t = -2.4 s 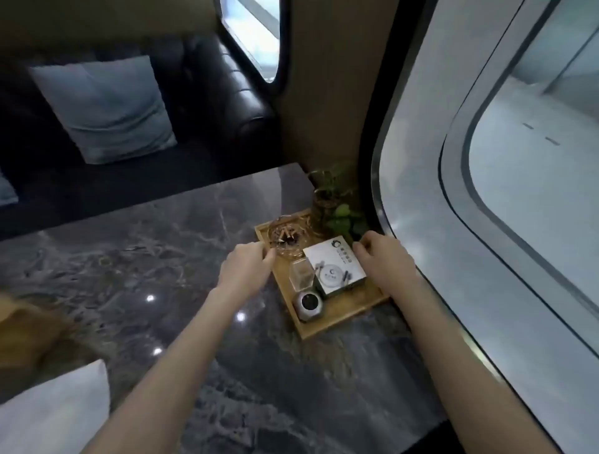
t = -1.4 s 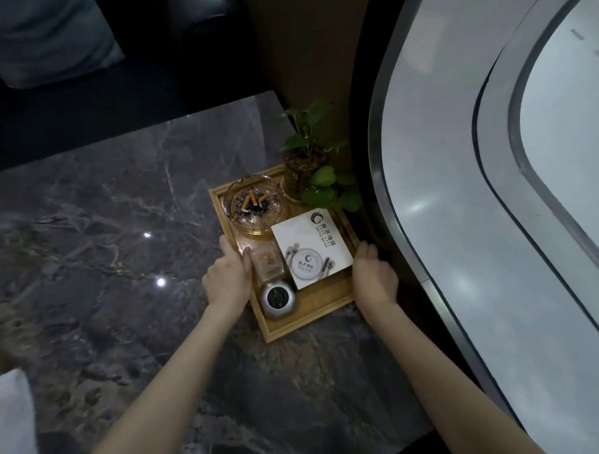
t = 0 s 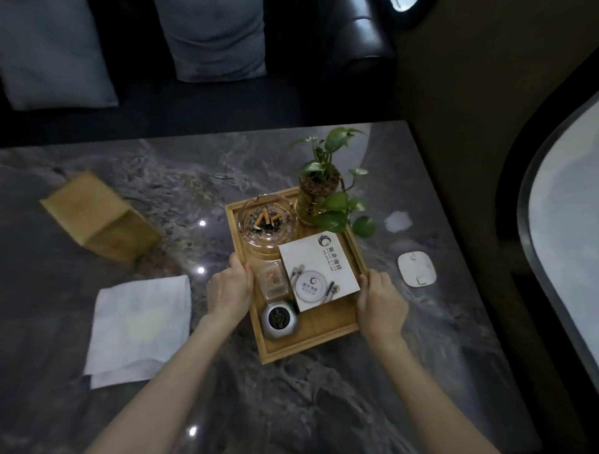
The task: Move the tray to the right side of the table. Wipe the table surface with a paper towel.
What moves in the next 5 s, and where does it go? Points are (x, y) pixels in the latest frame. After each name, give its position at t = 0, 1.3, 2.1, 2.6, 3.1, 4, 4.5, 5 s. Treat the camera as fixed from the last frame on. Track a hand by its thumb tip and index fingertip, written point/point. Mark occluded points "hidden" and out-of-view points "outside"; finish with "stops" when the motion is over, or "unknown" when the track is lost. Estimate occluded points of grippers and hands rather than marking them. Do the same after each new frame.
wooden tray with plant, ashtray and small items: (299, 273) (268, 282) (268, 277) stops
folded white towel: (139, 328) (139, 328) (139, 328) (154, 326) (149, 335) (387, 291) (428, 280) (470, 204)
left hand: (247, 259)/(239, 263) (219, 268)/(213, 269) (121, 343)/(69, 325) (127, 351)/(101, 342) (129, 360)/(128, 331) (384, 304)/(383, 250) (381, 273)/(390, 261) (356, 277)/(335, 252)
right hand: (365, 280)/(368, 284) (327, 295)/(332, 300) (164, 311)/(165, 270) (182, 319)/(182, 269) (145, 330)/(138, 307) (428, 281)/(390, 271) (473, 254)/(445, 252) (462, 181)/(445, 195)

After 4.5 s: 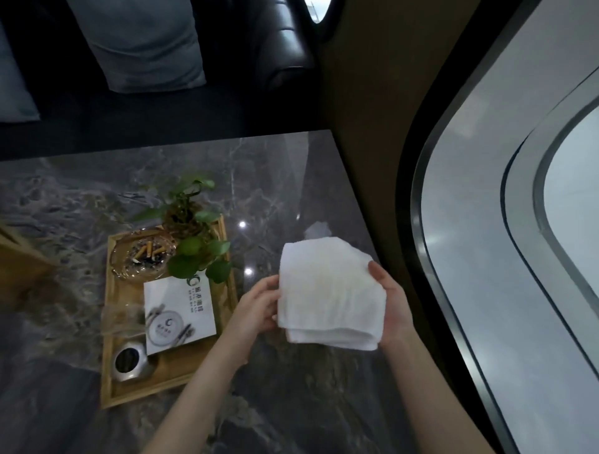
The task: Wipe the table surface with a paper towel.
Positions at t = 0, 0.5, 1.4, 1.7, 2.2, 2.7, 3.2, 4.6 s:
folded white towel: (331, 293) (373, 212) (327, 229) (324, 232) (297, 261) (309, 236) (315, 224) (274, 323)
left hand: (280, 291)/(290, 277) (265, 295)/(248, 269) (262, 292)/(248, 270) (260, 292)/(247, 272) (259, 304)/(242, 270) (258, 308)/(240, 273) (260, 298)/(241, 269) (193, 301)/(231, 290)
right hand: (366, 266)/(339, 265) (360, 191)/(350, 205) (296, 220)/(318, 197) (289, 227)/(313, 204) (258, 275)/(271, 238) (275, 235)/(289, 210) (285, 225)/(289, 201) (297, 267)/(278, 281)

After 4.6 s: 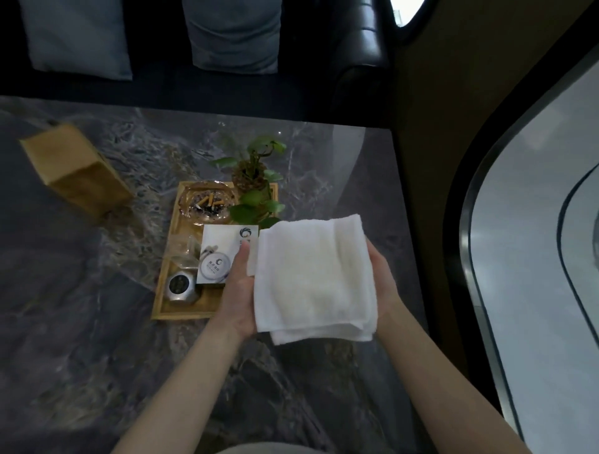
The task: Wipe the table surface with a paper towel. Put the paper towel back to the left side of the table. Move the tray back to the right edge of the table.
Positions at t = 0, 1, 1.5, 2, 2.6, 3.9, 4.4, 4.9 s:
wooden tray with plant, ashtray and small items: (220, 248) (220, 248) (220, 248) (220, 248) (220, 248) (231, 246) (314, 248) (358, 253)
folded white towel: (314, 278) (108, 274) (118, 279) (117, 277) (94, 277) stops
left hand: (252, 239)/(283, 240) (26, 243)/(41, 239) (37, 257)/(45, 259) (42, 255)/(35, 251) (147, 240)/(155, 239) (181, 244)/(173, 231) (266, 239)/(260, 235) (308, 242)/(300, 231)
right hand: (345, 234)/(326, 241) (86, 250)/(91, 242) (112, 258)/(104, 262) (105, 264)/(115, 256) (234, 251)/(237, 268) (285, 251)/(288, 258) (370, 253)/(376, 260) (406, 271)/(410, 266)

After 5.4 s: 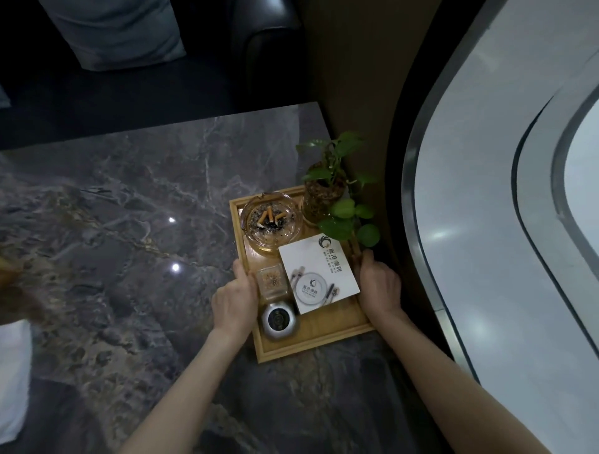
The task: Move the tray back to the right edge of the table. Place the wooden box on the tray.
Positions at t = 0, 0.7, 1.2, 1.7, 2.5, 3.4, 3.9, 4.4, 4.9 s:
wooden tray with plant, ashtray and small items: (301, 271) (304, 272) (305, 269) (322, 260) (322, 254) stops
wooden tissue box: (7, 271) (7, 271) (7, 271) (7, 271) (7, 271) (7, 271) outside outside (6, 263)
left hand: (250, 272)/(240, 262) (259, 294)/(235, 268) (262, 289)/(246, 261) (279, 280)/(264, 252) (279, 278)/(259, 255) outside outside outside outside
right hand: (360, 264)/(366, 259) (360, 329)/(348, 348) (339, 326)/(327, 341) (356, 318)/(344, 327) (356, 311)/(348, 332) (70, 296)/(86, 296) outside outside outside

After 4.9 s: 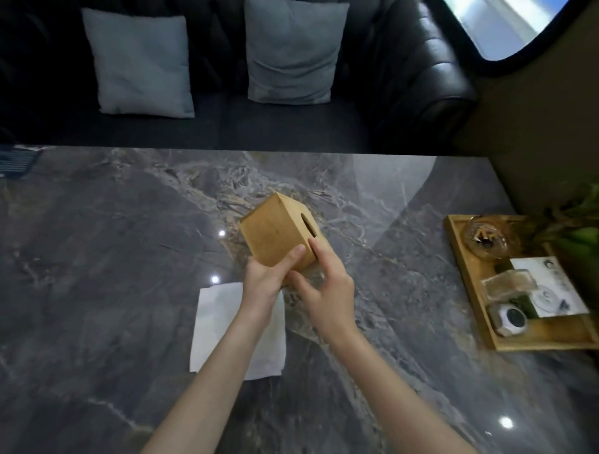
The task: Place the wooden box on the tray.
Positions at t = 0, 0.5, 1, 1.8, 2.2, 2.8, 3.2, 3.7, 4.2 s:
wooden tissue box: (281, 234) (418, 295) outside outside outside outside outside outside outside
left hand: (307, 252)/(291, 246) (443, 320)/(360, 279) outside/(532, 332) outside outside outside/(564, 366) outside/(565, 371) (590, 394)/(569, 381) outside/(568, 368)
right hand: (290, 272)/(310, 237) (436, 324)/(427, 311) outside outside outside outside outside outside outside

